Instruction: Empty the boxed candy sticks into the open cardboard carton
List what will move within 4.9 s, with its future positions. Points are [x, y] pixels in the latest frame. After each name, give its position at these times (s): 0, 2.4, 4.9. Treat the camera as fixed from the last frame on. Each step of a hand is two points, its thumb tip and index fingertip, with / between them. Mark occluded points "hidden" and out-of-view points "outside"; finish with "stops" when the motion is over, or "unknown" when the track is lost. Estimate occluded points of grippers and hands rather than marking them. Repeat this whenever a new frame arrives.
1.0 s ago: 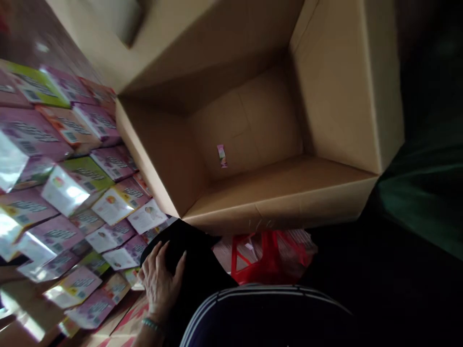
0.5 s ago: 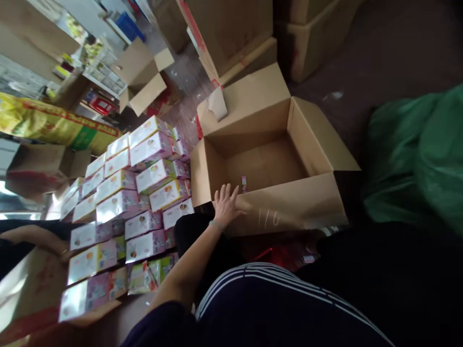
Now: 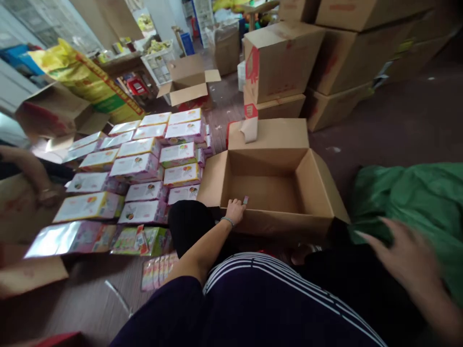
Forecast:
pink and yellow candy box: hidden [142, 301] [241, 162]
left hand: [245, 216]/[245, 209] [138, 292]/[133, 290] [229, 159]/[239, 159]
right hand: [341, 228]/[352, 211] [286, 213]/[290, 201] [248, 172]/[246, 168]

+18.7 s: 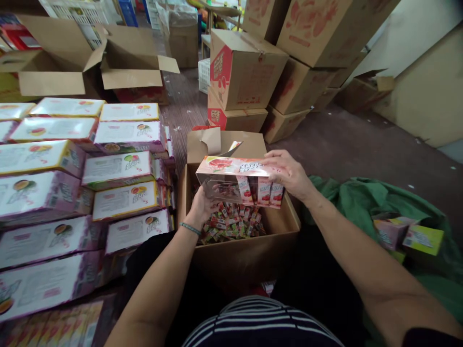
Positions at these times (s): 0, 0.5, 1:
peach candy box with red fruit picture: [241, 180] [233, 183] [236, 194]
right hand: [261, 181]/[255, 167] [260, 175]/[252, 166] [259, 200]/[257, 179]

